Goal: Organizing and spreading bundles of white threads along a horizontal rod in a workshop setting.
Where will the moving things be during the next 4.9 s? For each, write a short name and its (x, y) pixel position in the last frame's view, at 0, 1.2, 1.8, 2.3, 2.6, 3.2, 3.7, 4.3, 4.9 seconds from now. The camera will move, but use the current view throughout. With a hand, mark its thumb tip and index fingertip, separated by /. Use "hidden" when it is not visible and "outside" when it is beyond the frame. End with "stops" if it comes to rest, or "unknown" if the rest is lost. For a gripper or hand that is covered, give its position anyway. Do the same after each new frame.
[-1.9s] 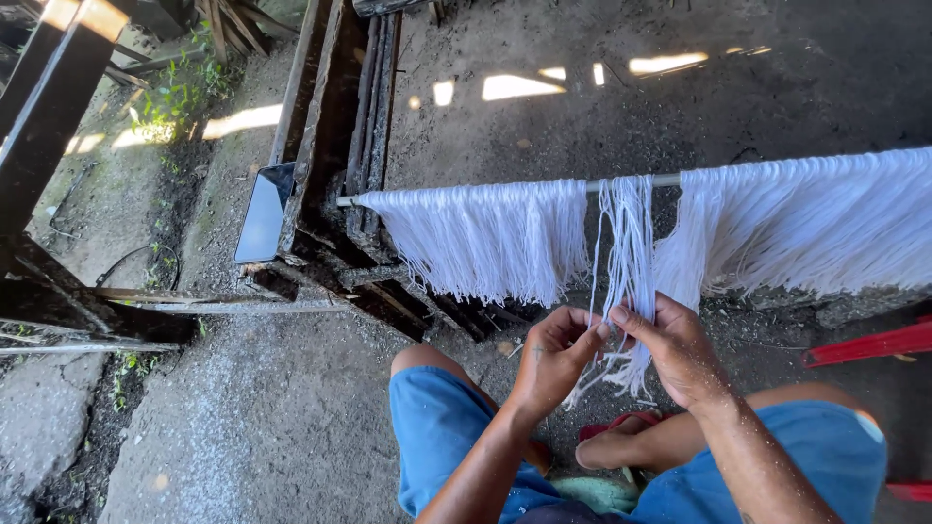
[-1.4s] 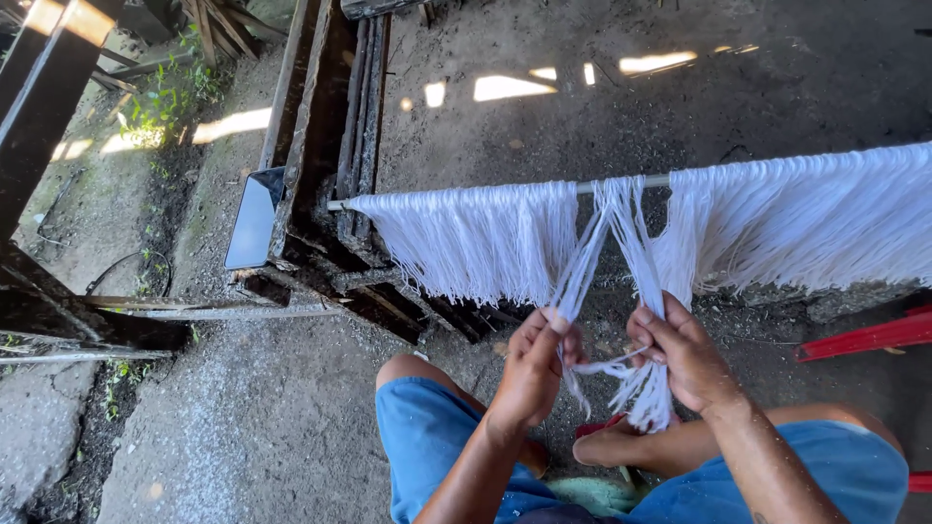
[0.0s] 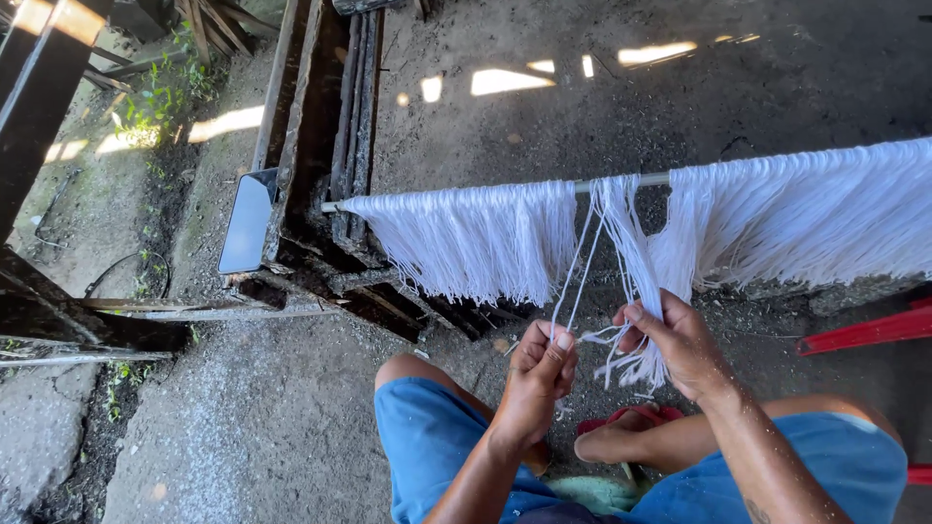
white thread bundle: (629, 269) (739, 259) hidden hidden hidden hidden hidden hidden hidden
white thread bundle: hidden hidden (569, 219) (599, 230) (634, 224) (650, 237) (614, 282) (622, 288) (616, 277)
left hand: (567, 337)/(565, 346) (565, 292)/(571, 290) (546, 201)/(558, 175) (555, 189)/(547, 185) (554, 189)/(553, 185) (563, 185)/(551, 190) (562, 211)/(550, 183) (617, 259)/(614, 249) (622, 326)/(620, 339)
right hand: (630, 312)/(623, 313) (768, 333)/(783, 324) (573, 208)/(570, 195) (561, 216)/(565, 207) (625, 200)/(629, 196) (659, 192)/(648, 194) (600, 305)/(584, 331) (611, 366)/(595, 387) (636, 314)/(635, 315)

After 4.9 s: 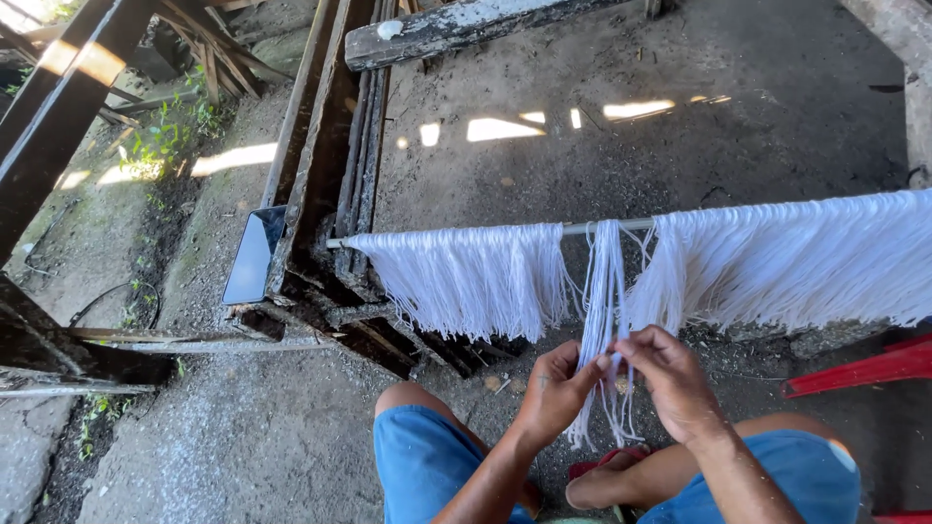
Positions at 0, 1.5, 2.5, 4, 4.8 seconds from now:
white thread bundle: hidden hidden hidden (595, 281) (607, 309)
left hand: (609, 359)/(608, 372) (585, 372)/(581, 378) (578, 364)/(582, 381) (543, 237)/(537, 220) (605, 326)/(604, 330)
right hand: (623, 348)/(622, 350) (609, 347)/(596, 340) (587, 350)/(585, 352) (623, 235)/(621, 227) (594, 395)/(582, 387)

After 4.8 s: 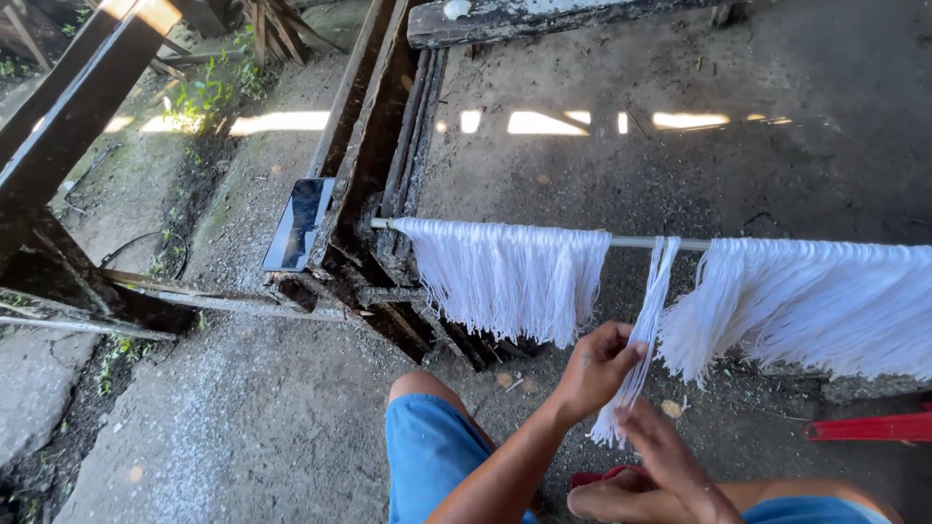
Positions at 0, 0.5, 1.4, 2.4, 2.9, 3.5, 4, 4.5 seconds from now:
left hand: (644, 346)/(642, 350) (631, 388)/(621, 397) (613, 396)/(608, 408) (618, 399)/(615, 411) (608, 375)/(610, 387) (630, 374)/(628, 376) (622, 379)/(614, 394) (617, 381)/(612, 394)
right hand: (618, 414)/(605, 403) (655, 372)/(651, 378) (642, 387)/(642, 399) (626, 384)/(620, 381) (623, 388)/(621, 394) (627, 399)/(622, 396) (637, 379)/(647, 391) (622, 372)/(618, 379)

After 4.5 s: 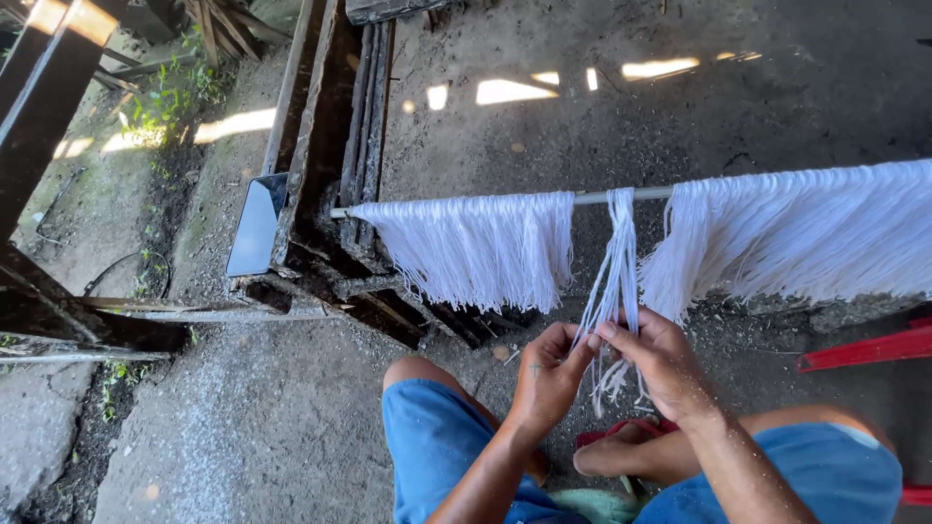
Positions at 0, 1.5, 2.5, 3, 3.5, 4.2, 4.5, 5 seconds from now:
white thread bundle: (616, 284) (615, 280) (639, 284) (637, 284) hidden hidden hidden hidden
white thread bundle: hidden hidden hidden hidden hidden (622, 240) (611, 258) (614, 305)
left hand: (596, 337)/(593, 350) (605, 348)/(600, 361) (592, 344)/(616, 351) (629, 348)/(632, 378) (541, 226)/(549, 204) (552, 200)/(557, 189) (552, 212)/(550, 191) (589, 254)/(586, 221)
right hand: (602, 328)/(599, 335) (610, 327)/(607, 332) (638, 333)/(624, 324) (625, 336)/(623, 344) (748, 317)/(751, 305) (631, 202)/(622, 194) (604, 246)/(586, 259) (605, 374)/(589, 393)

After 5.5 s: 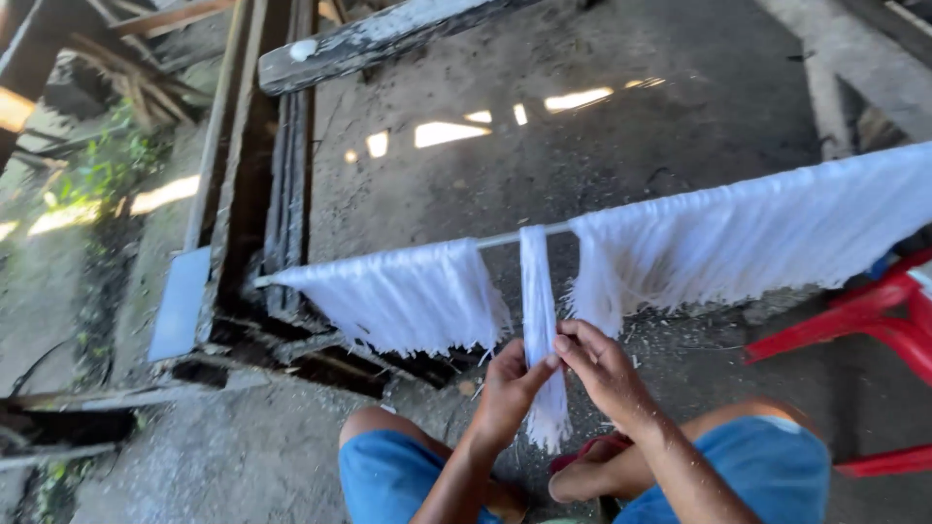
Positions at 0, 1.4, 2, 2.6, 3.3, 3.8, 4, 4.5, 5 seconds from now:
white thread bundle: (540, 320) (536, 325) (534, 323) (529, 326) (531, 328) (536, 320) (536, 317) (526, 332) (515, 320)
left hand: (557, 356)/(558, 349) (554, 379)/(559, 376) (548, 390)/(552, 373) (504, 362)/(512, 367) (533, 378)/(534, 377) (536, 375)/(535, 381) (547, 364)/(542, 367) (537, 383)/(545, 394) (514, 363)/(513, 378)
right hand: (557, 340)/(542, 336) (559, 365)/(565, 372) (556, 344)/(548, 343) (562, 353)/(562, 355) (539, 365)/(531, 367) (566, 365)/(573, 365) (557, 372)/(573, 374) (579, 331)/(584, 331) (523, 347)/(523, 349)

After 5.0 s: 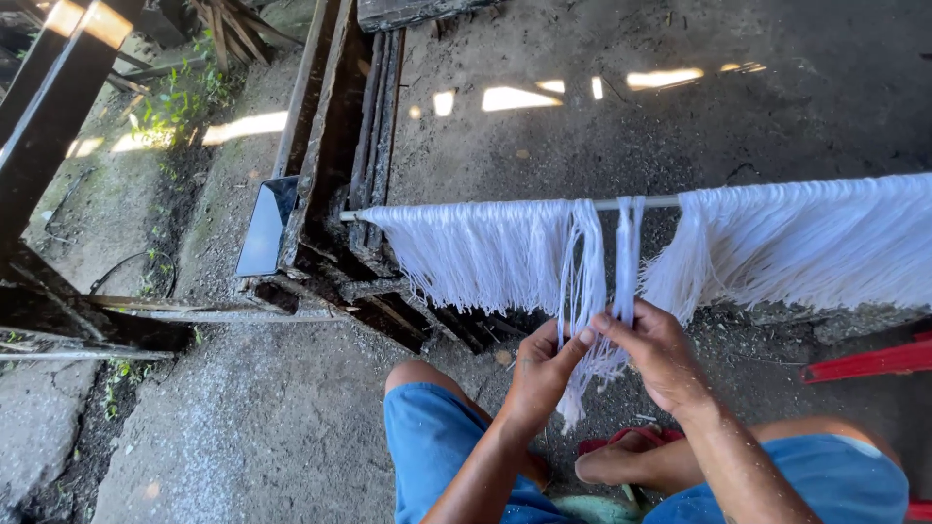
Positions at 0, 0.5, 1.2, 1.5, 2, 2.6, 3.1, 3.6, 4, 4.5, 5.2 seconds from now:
white thread bundle: (594, 291) (618, 295) (625, 295) (614, 292) (617, 290) (602, 288) (604, 286) (605, 282) (615, 289) stops
left hand: (589, 334)/(584, 349) (583, 321)/(582, 325) (614, 331)/(609, 338) (623, 343)/(615, 344) (613, 338)/(612, 336) (594, 331)/(596, 340) (612, 366)/(603, 367) (575, 322)/(571, 332) (575, 332)/(580, 342) (589, 336)/(584, 347) (604, 337)/(604, 339)
right hand: (596, 320)/(595, 322) (652, 319)/(653, 324) (654, 329)/(652, 331) (627, 339)/(628, 334) (639, 349)/(639, 336) (661, 318)/(653, 323) (610, 310)/(604, 323) (611, 309)/(610, 320) (640, 318)/(624, 318) (624, 312)/(617, 338) (596, 330)/(597, 360)

